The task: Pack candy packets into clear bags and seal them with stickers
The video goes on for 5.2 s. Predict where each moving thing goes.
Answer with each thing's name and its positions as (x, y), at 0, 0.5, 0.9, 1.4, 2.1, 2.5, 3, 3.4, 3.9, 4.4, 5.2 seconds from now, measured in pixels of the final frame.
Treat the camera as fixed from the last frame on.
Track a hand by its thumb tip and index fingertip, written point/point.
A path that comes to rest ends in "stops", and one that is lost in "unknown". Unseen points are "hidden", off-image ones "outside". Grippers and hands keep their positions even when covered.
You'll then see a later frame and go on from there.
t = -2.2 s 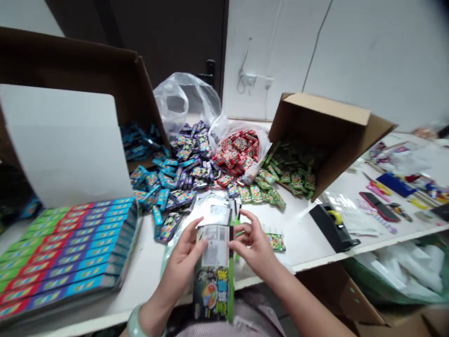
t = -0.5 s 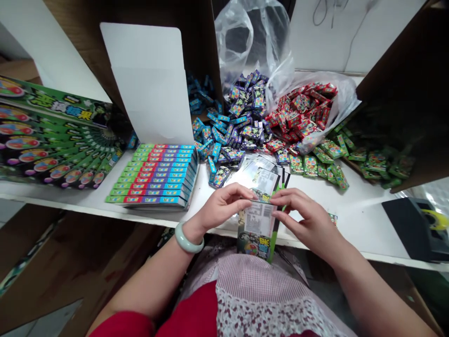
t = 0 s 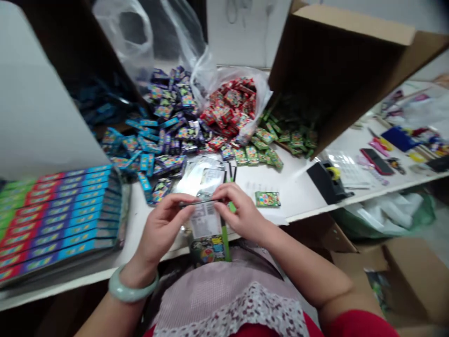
clear bag with printed card: (208, 230) (215, 224) (216, 225) (211, 233) (209, 233) (203, 224) (183, 194) (190, 196) (199, 198) (195, 191) (195, 195)
green candy packet: (275, 160) (275, 160) (275, 160) (275, 160) (275, 160) (275, 160) (277, 157) (288, 160) (280, 171) (261, 164) (284, 173)
left hand: (194, 206)/(193, 203) (199, 199)/(197, 197) (198, 199)/(195, 197) (204, 205)/(206, 204) (207, 203)/(203, 202) (183, 193)/(184, 186) (154, 197)/(148, 190) unknown
right hand: (217, 207)/(213, 204) (282, 188)/(280, 187) (284, 193)/(283, 194) (222, 201)/(226, 204) (209, 196)/(212, 195) (238, 176)/(237, 176) (277, 159)/(280, 161) (287, 166)/(287, 162) (288, 181)/(278, 162) (257, 177)/(259, 156) (287, 182)/(283, 165)

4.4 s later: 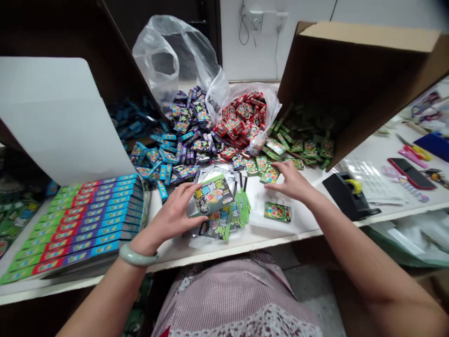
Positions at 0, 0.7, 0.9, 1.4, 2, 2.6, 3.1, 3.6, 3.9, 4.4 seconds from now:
clear bag with printed card: (205, 200) (205, 204) (204, 205) (212, 209) (209, 213) (216, 215) (212, 214) (202, 208) (203, 209) (189, 210)
green candy packet: (270, 175) (295, 185) (294, 183) (295, 181) (235, 214) (246, 205) hidden hidden hidden hidden
left hand: (204, 216)/(204, 187) (200, 218)/(199, 192) (200, 219)/(200, 191) (206, 226)/(204, 194) (205, 231)/(202, 196) (208, 237)/(208, 202) (207, 233)/(203, 199) (198, 228)/(191, 196) (201, 229)/(192, 194) (185, 226)/(176, 194)
right hand: (266, 188)/(268, 166) (299, 193)/(294, 176) (292, 189)/(297, 180) (293, 193)/(286, 173) (245, 229)/(227, 199) (251, 218)/(233, 193) (234, 215)/(231, 194) (223, 201)/(221, 190) (213, 204)/(214, 201) (228, 153)/(222, 154)

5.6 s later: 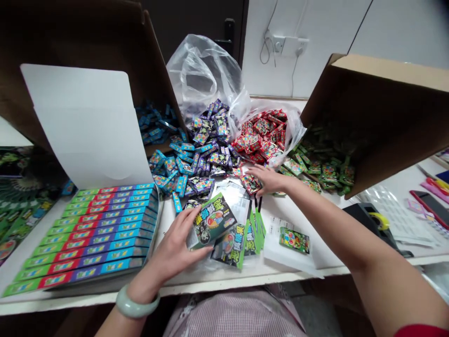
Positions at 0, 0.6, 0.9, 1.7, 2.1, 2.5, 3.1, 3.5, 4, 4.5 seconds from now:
clear bag with printed card: (210, 223) (220, 229) (226, 235) (215, 231) (208, 224) (220, 227) (225, 231) (222, 229) (206, 241) (140, 251)
red candy packet: (250, 182) (255, 217) (256, 225) hidden hidden hidden hidden hidden hidden (141, 245)
purple candy packet: (254, 179) (254, 179) (254, 179) (254, 179) (249, 162) (249, 206) (248, 212) (241, 216) (195, 216) (135, 215)
left hand: (207, 242)/(201, 207) (214, 252)/(212, 211) (219, 261)/(220, 216) (208, 253)/(205, 214) (205, 245)/(199, 208) (213, 248)/(209, 211) (219, 257)/(214, 214) (218, 255)/(210, 214) (205, 273)/(193, 227) (97, 280)/(169, 235)
right hand: (259, 194)/(247, 173) (263, 235)/(243, 209) (263, 238)/(241, 217) (258, 182)/(247, 181) (254, 168)/(255, 164) (255, 212)/(250, 190) (249, 208)/(249, 194) (241, 214)/(238, 208) (228, 213)/(220, 208) (185, 214)/(188, 214)

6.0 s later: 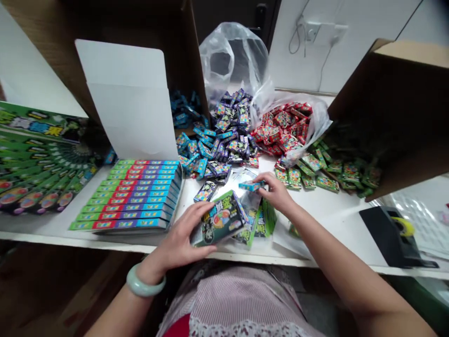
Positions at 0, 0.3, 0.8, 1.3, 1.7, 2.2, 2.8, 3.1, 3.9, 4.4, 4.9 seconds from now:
clear bag with printed card: (219, 221) (217, 212) (227, 217) (236, 227) (235, 220) (249, 240) (232, 248) (233, 251) (236, 253) (233, 261) (229, 260)
blue candy packet: (250, 185) (253, 195) (263, 203) (262, 219) (253, 210) (258, 200) (235, 213) (236, 216) (238, 215) (237, 223) (231, 223)
left hand: (214, 245)/(214, 206) (215, 233)/(212, 198) (222, 243)/(220, 201) (224, 255)/(229, 210) (230, 247)/(227, 204) (242, 229)/(238, 205) (226, 236)/(217, 204) (227, 238)/(221, 209) (229, 243)/(226, 214) (223, 231)/(224, 224) (225, 218)/(222, 221)
right hand: (257, 191)/(251, 186) (260, 198)/(253, 187) (270, 217)/(256, 191) (274, 235)/(252, 218) (255, 232)/(249, 208) (265, 213)/(259, 197) (251, 226)/(256, 206) (254, 229)/(254, 211) (255, 224)/(252, 218) (255, 224)/(254, 220) (239, 222)/(245, 223)

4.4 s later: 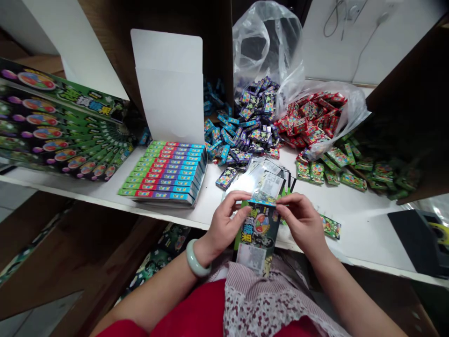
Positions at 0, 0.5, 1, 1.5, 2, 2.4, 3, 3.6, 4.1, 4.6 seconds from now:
clear bag with printed card: (257, 234) (256, 232) (254, 235) (258, 236) (259, 232) (257, 223) (255, 222) (266, 229) (262, 225) (259, 235)
left hand: (249, 207)/(250, 202) (253, 195)/(249, 198) (252, 201)/(250, 205) (255, 199)/(253, 206) (252, 208)/(252, 200) (250, 196)/(248, 192) (251, 196)/(247, 189) (264, 198)/(262, 197) (267, 200)/(259, 196) (270, 213)/(254, 198)
right hand: (279, 206)/(279, 202) (265, 200)/(271, 203) (269, 212)/(269, 211) (275, 212)/(275, 212) (276, 211)/(273, 205) (315, 195)/(307, 189) (342, 212)/(341, 215) (270, 196)/(275, 200) (263, 194)/(270, 196) (259, 200)/(260, 204)

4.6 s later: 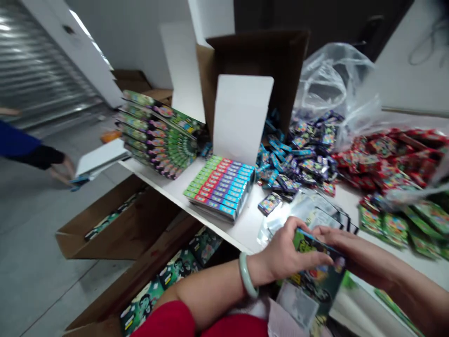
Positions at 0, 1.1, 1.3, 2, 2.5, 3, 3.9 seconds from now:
clear bag with printed card: (310, 281) (239, 161) (231, 153) (218, 166) (230, 168) (224, 164) hidden
candy display box with lid: (224, 173) (224, 173) (224, 173) (224, 173) (224, 173) (224, 173) (218, 186)
left hand: (330, 261)/(307, 235) (213, 178)/(217, 177) (218, 178)/(219, 178) (196, 164)/(197, 159) (208, 168)/(212, 165) (195, 119)/(201, 125) (185, 164)/(186, 159)
right hand: (315, 240)/(315, 245) (245, 166)/(246, 155) (236, 161)/(235, 151) (225, 174)/(218, 166) (214, 193)/(216, 174) (264, 111)/(258, 117) (225, 178)/(224, 167)

